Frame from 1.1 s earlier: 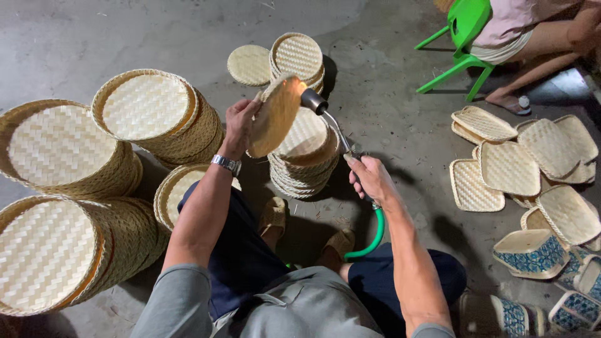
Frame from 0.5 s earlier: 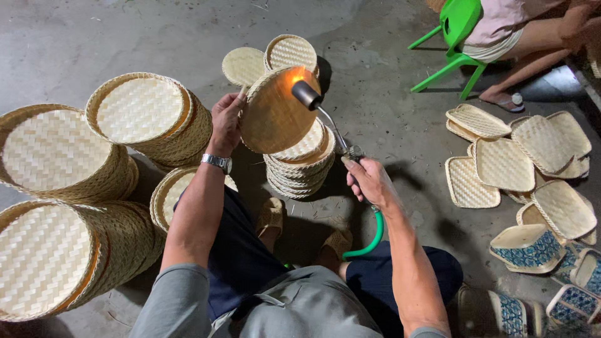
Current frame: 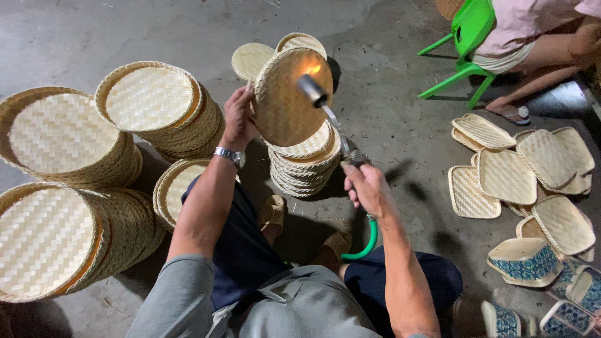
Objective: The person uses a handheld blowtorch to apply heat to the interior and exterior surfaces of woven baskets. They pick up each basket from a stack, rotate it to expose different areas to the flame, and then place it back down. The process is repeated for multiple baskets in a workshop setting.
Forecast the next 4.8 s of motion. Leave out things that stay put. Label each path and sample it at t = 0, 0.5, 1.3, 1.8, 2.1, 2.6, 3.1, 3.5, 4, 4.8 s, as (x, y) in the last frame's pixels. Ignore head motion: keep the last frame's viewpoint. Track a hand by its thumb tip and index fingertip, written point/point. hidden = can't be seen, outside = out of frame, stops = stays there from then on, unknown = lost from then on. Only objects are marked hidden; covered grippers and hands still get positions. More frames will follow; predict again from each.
blowtorch with green hose: (343, 140) (322, 150) (345, 153) (337, 167) (363, 153) (380, 147) (382, 144) (358, 142) (349, 141) (395, 143)
round woven bamboo basket: (292, 97) (274, 80) (262, 65) (267, 66) (272, 70) (281, 82) (288, 104) (293, 107) (295, 99) (179, 166)
left hand: (248, 89)/(254, 86) (231, 85)/(239, 79) (213, 80)/(219, 72) (212, 82)/(220, 71) (214, 81)/(220, 76) (223, 77)/(229, 72) (242, 83)/(246, 79) (252, 86)/(256, 84) (257, 83)/(262, 82) (234, 193)/(237, 181)
right hand: (347, 165)/(348, 182) (330, 175)/(333, 189) (348, 181)/(351, 198) (351, 188)/(357, 206) (373, 178)/(372, 192) (386, 172)/(381, 182) (389, 162)/(388, 176) (367, 162)/(373, 183) (360, 168)/(364, 186) (396, 167)/(395, 175)

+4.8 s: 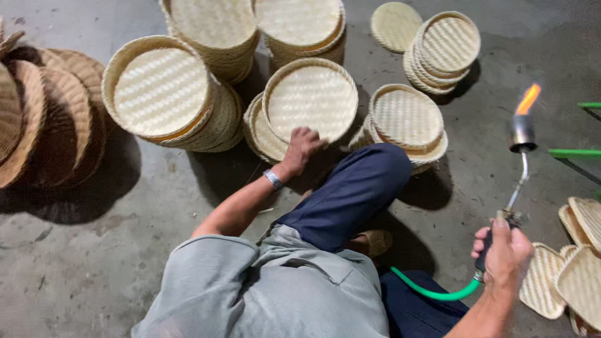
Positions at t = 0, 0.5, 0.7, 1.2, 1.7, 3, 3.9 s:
blowtorch with green hose: (515, 196) (515, 192) (517, 189) (519, 195) (515, 198) (449, 199) (474, 203)
round woven bamboo basket: (310, 101) (280, 124) (280, 124) (279, 123) (285, 121) stops
round woven bamboo basket: (406, 116) (406, 116) (406, 116) (406, 116) (406, 116) (441, 77) (457, 77)
left hand: (317, 149)/(326, 140) (291, 166)/(300, 157) (295, 167)/(302, 154) (318, 156)/(325, 146) (326, 148)/(333, 134) (399, 85)/(400, 71) (404, 76)/(410, 62)
right hand: (498, 220)/(489, 226) (499, 218)/(490, 224) (499, 217)/(490, 223) (499, 222)/(490, 227) (493, 223)/(482, 234) (433, 219)/(428, 231) (463, 223)/(456, 238)

